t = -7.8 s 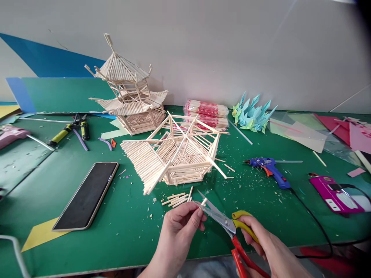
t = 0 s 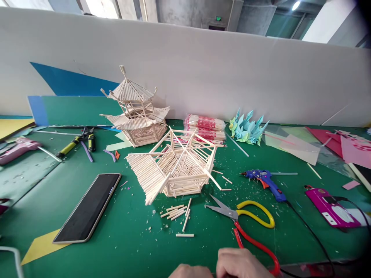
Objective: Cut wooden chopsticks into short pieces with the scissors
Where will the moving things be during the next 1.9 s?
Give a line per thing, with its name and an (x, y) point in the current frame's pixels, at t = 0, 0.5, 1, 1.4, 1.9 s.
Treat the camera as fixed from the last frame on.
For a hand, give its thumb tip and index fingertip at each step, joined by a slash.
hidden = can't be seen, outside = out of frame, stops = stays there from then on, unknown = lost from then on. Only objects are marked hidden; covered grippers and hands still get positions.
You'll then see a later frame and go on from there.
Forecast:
short wooden stick piece: hidden hidden (199, 260) (198, 231) (193, 214)

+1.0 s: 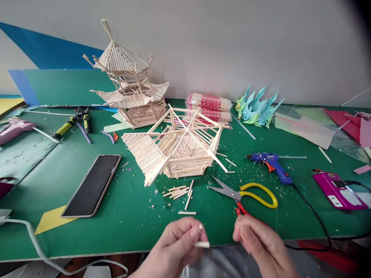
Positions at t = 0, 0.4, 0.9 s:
short wooden stick piece: (201, 239) (199, 212) (194, 195)
left hand: (202, 233)/(205, 251) (200, 205)/(203, 215) (194, 194)/(198, 203)

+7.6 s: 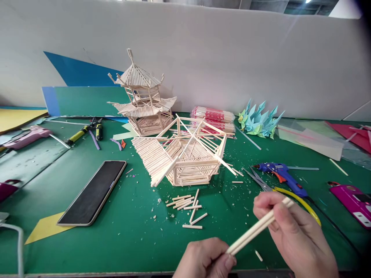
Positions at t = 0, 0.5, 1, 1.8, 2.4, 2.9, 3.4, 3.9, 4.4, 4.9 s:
short wooden stick piece: (199, 219) (199, 219) (199, 219) (202, 217) (214, 211) (216, 211) (217, 209) (217, 207) (219, 203) (217, 201)
long wooden chopstick: (258, 225) (241, 223) (228, 220) (265, 207) (243, 196) (237, 185) (238, 183) (239, 183) (241, 178) (237, 176)
long wooden chopstick: (262, 229) (292, 207) (227, 174) stops
right hand: (270, 210)/(255, 210) (289, 210)/(276, 199) (238, 210)/(230, 195) (235, 212)/(226, 221) (227, 204)/(222, 215) (224, 193)/(219, 201) (224, 193)/(221, 199) (223, 193)/(220, 200) (221, 192)/(219, 199) (223, 192)/(216, 199)

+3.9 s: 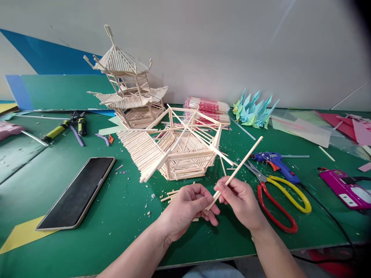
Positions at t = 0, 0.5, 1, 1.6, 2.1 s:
long wooden chopstick: (235, 173) (237, 168) (233, 166) (244, 164) (251, 172)
left hand: (216, 196)/(210, 202) (219, 195)/(221, 209) (218, 193)/(220, 204) (219, 193)/(223, 202) (223, 203)/(227, 214)
right hand: (218, 185)/(216, 192) (217, 184)/(215, 191) (219, 184)/(212, 191) (215, 190)/(215, 199) (218, 202)/(214, 207)

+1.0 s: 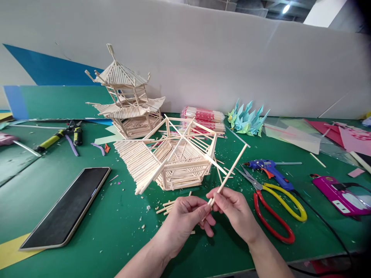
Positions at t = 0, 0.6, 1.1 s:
long wooden chopstick: (228, 175) (239, 173) (246, 181)
left hand: (214, 204)/(216, 215) (215, 203)/(220, 213) (219, 214)/(223, 225)
right hand: (215, 194)/(209, 201) (211, 200)/(211, 210) (214, 213)/(210, 219)

